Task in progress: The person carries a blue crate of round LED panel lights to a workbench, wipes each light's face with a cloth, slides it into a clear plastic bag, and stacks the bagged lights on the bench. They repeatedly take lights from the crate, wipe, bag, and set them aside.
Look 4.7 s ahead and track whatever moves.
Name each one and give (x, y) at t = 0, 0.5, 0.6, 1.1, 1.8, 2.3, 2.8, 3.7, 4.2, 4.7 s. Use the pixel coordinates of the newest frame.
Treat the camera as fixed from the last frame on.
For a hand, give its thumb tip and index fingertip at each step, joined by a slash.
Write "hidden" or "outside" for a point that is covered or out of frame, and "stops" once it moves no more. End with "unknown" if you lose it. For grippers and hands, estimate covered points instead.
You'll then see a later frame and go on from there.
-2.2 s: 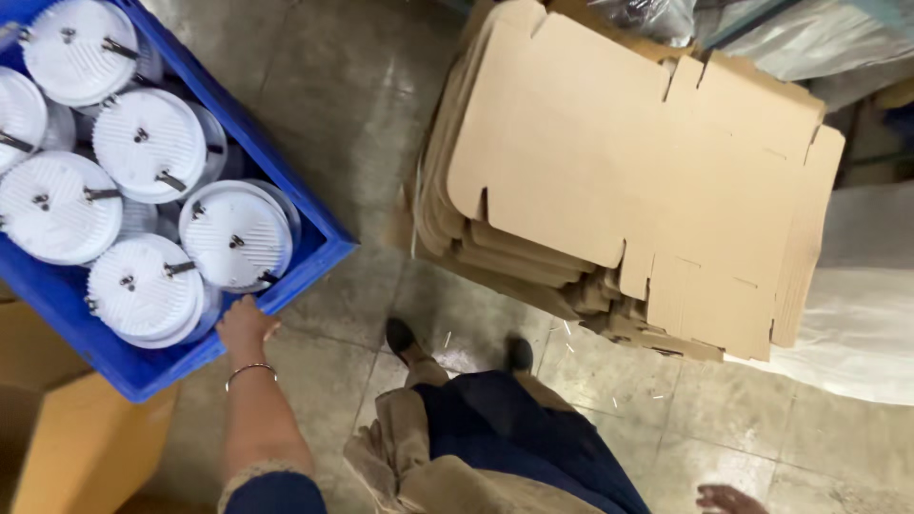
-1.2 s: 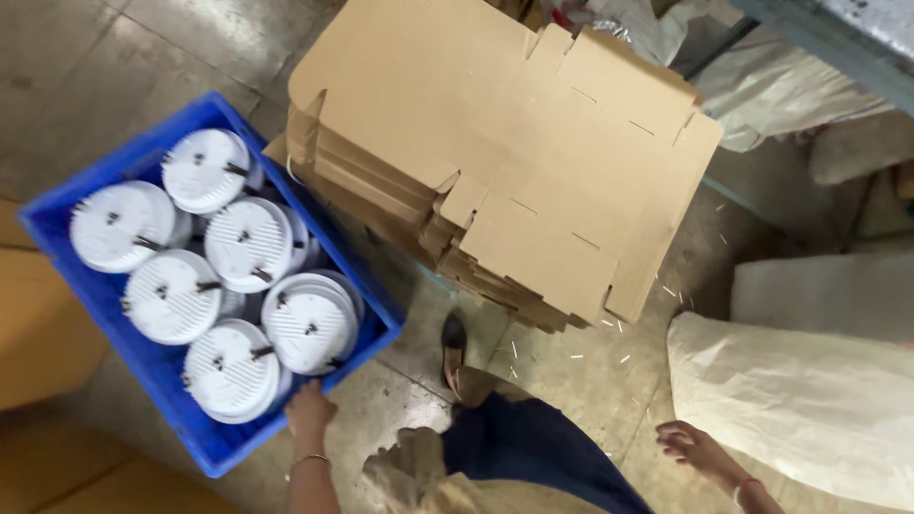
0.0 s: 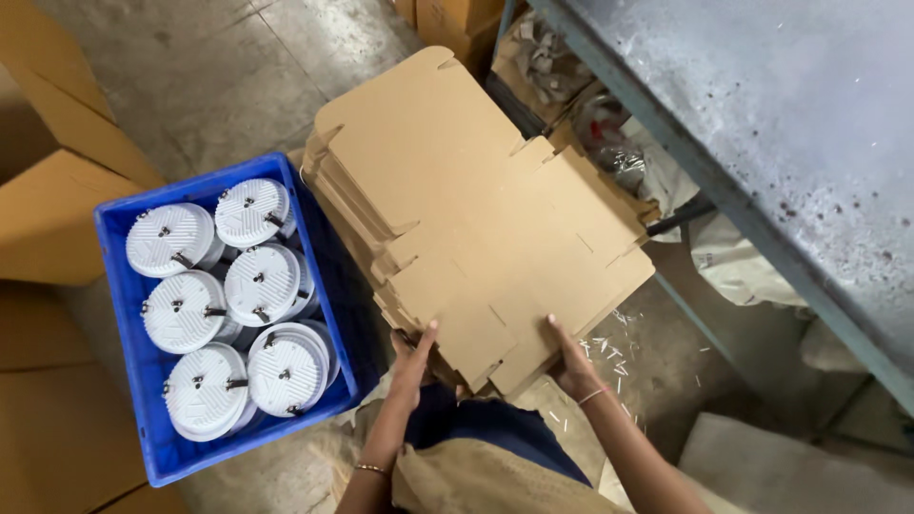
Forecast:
stack of flat cardboard box blanks: (474, 221) (476, 183) (475, 161) (469, 74) (449, 67) (450, 67) (434, 57) (438, 98) stops
left hand: (433, 327)/(395, 330) (433, 275)/(394, 282) (433, 251)/(393, 260) (406, 137)/(371, 161) (409, 173)/(376, 179) (427, 177)/(394, 189) (412, 156)/(379, 168) (384, 343)/(349, 335) (307, 420)/(297, 404) (293, 440)/(289, 430)
right hand: (551, 320)/(539, 322) (542, 271)/(531, 273) (538, 243)/(527, 251) (497, 155)/(492, 167) (507, 179)/(499, 190) (528, 183)/(516, 196) (511, 158)/(504, 164) (516, 148)/(505, 149) unknown

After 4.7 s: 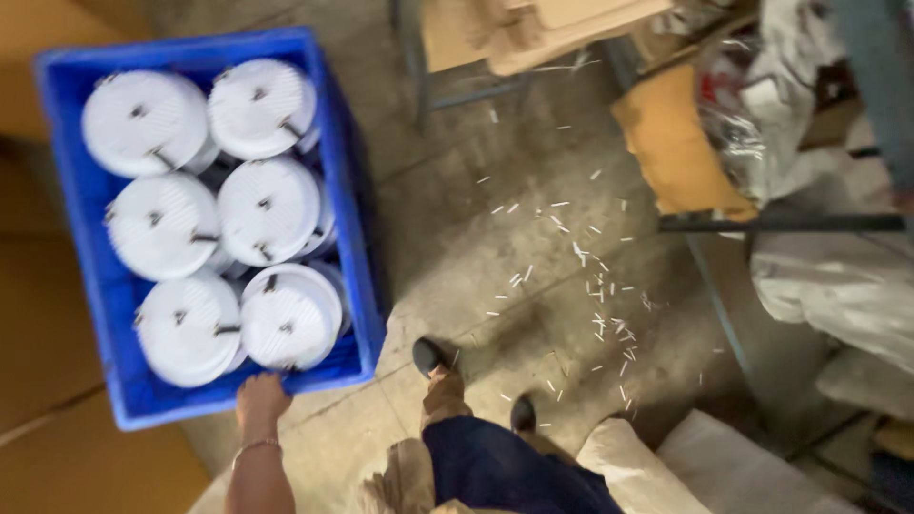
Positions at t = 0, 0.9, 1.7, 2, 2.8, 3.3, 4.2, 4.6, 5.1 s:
blue plastic crate: (211, 228) (354, 229) (501, 218) (520, 209) (517, 212) (517, 203) (554, 216) (687, 259) (687, 259)
round white LED panel light: (288, 321) (288, 321) (288, 321) (288, 321) (288, 321) (288, 321) (288, 321) (288, 321) (619, 162)
left hand: (287, 387)/(282, 373) (508, 286)/(485, 287) (678, 175)/(667, 156) (666, 186)/(655, 154) (391, 244)/(379, 252) (388, 249)/(353, 286) (419, 279)/(407, 303) (460, 242)/(415, 223) (631, 246)/(607, 196)
right hand: (829, 216)/(884, 175) (825, 199)/outside (832, 200)/outside (824, 204)/outside (844, 203)/outside (839, 216)/outside (826, 216)/outside (831, 220)/(884, 196) (823, 210)/outside

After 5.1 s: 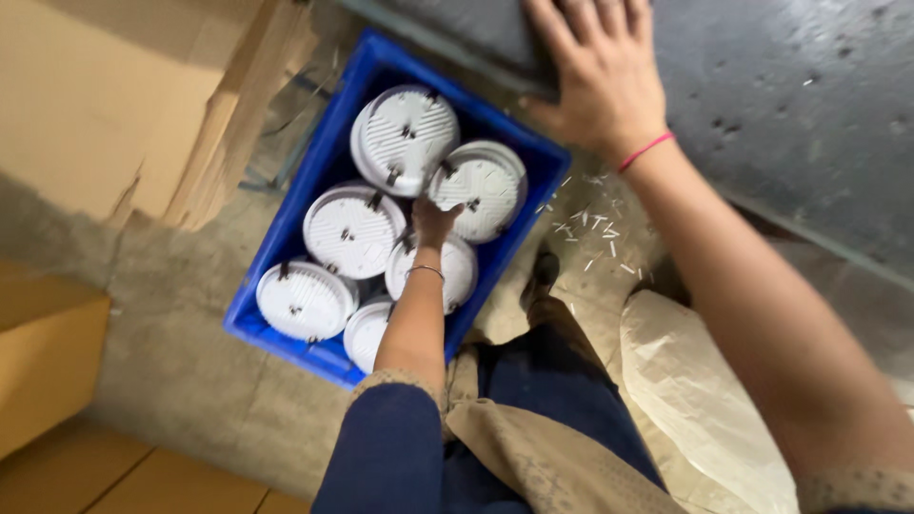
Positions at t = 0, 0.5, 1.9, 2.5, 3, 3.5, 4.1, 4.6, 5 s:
open white sack: (700, 400) (700, 400) (700, 400) (828, 461) (849, 445) (815, 455) (797, 387) (828, 395) (828, 395)
round white LED panel light: (408, 134) (422, 134) outside outside stops
round white LED panel light: (400, 144) (415, 144) outside outside stops
left hand: (474, 194)/(425, 168) (511, 175)/(460, 160) outside outside (853, 410)/(859, 393) (783, 394)/(825, 393) (763, 367)/(801, 345) (755, 356)/(757, 328) outside
right hand: (529, 104)/(541, 3) (523, 99)/outside (841, 320)/(846, 310) (782, 434)/(802, 442) (743, 378)/(728, 363) (768, 416)/(751, 405) (755, 394)/(752, 381) (765, 381)/(768, 372) outside

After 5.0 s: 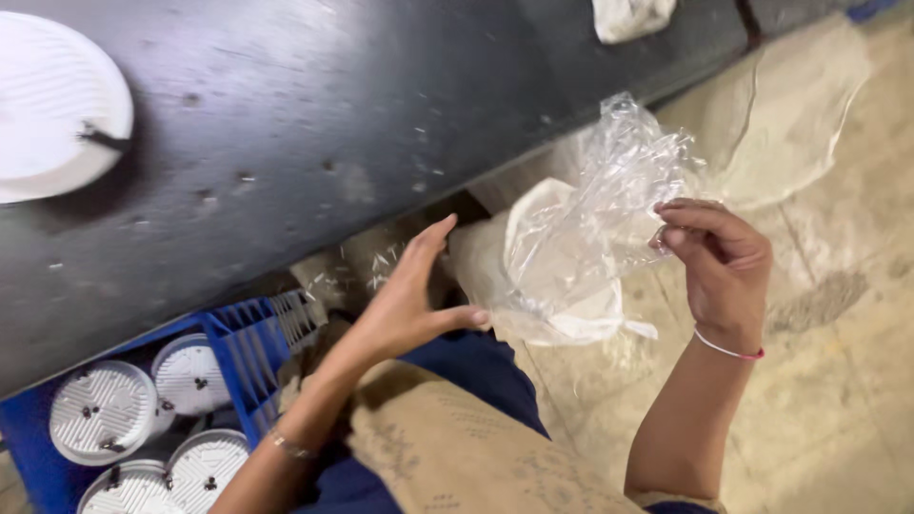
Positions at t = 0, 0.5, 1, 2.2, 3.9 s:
round white LED panel light: (50, 103) (50, 103) (50, 103) (34, 97) (118, 121)
clear plastic bag: (600, 207) (222, 161) (111, 170) outside outside
left hand: (474, 307)/(442, 222) (78, 196)/(124, 195) (67, 262)/(5, 200) outside outside
right hand: (669, 240)/(669, 220) (398, 164)/(382, 141) (157, 225)/(96, 6) (152, 200)/(57, 158) (242, 157)/(189, 151)

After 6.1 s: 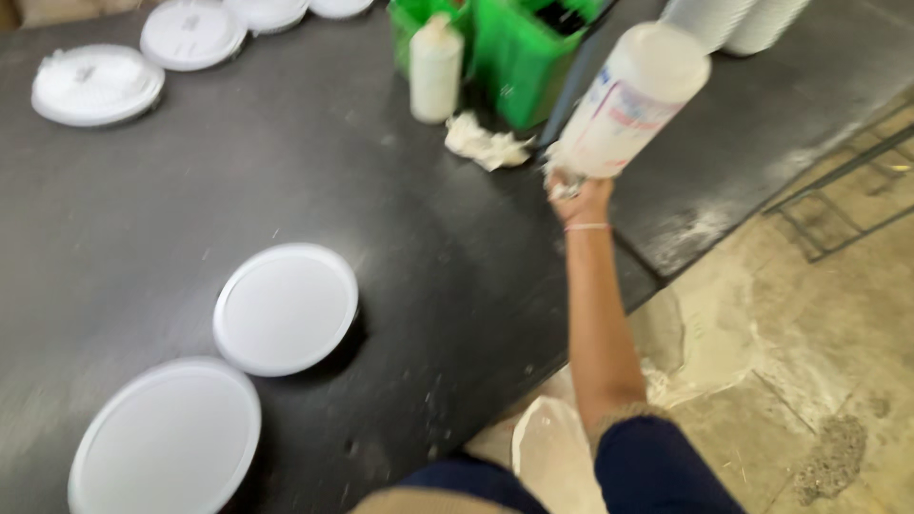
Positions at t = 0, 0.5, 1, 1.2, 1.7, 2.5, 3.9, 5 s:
round white LED panel light: (166, 443) (166, 443) (166, 443) (166, 443) (178, 438) (191, 434) (211, 424) (171, 451)
crumpled white wiping cloth: (563, 177) (464, 233) (314, 318) (230, 365) (166, 422) (207, 415) (442, 281) (442, 281)
right hand: (593, 158)/(578, 150) (592, 144)/(568, 139) (404, 207)/(399, 213) (264, 335)/(269, 323) (211, 434)/(179, 399) (231, 441)/(210, 398) (380, 332)/(370, 296) (258, 421)/(243, 415)

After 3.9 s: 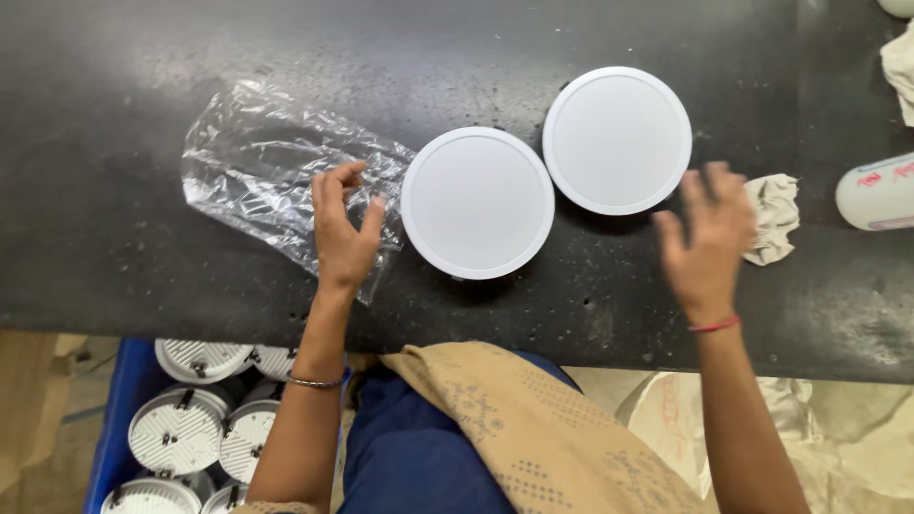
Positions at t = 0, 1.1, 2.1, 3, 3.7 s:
round white LED panel light: (477, 201) (440, 202) (417, 183) (454, 252) (456, 303)
clear plastic bag: (293, 178) (274, 206) (415, 192) (441, 228) (462, 294)
left hand: (382, 205)/(361, 164) (374, 208)/(361, 167) (476, 276)/(484, 226) (421, 245)/(426, 211) (453, 235)/(431, 211)
right hand: (656, 224)/(682, 185) (511, 226)/(496, 210) (488, 235)/(466, 224) (560, 200)/(543, 177) (478, 243)/(472, 252)

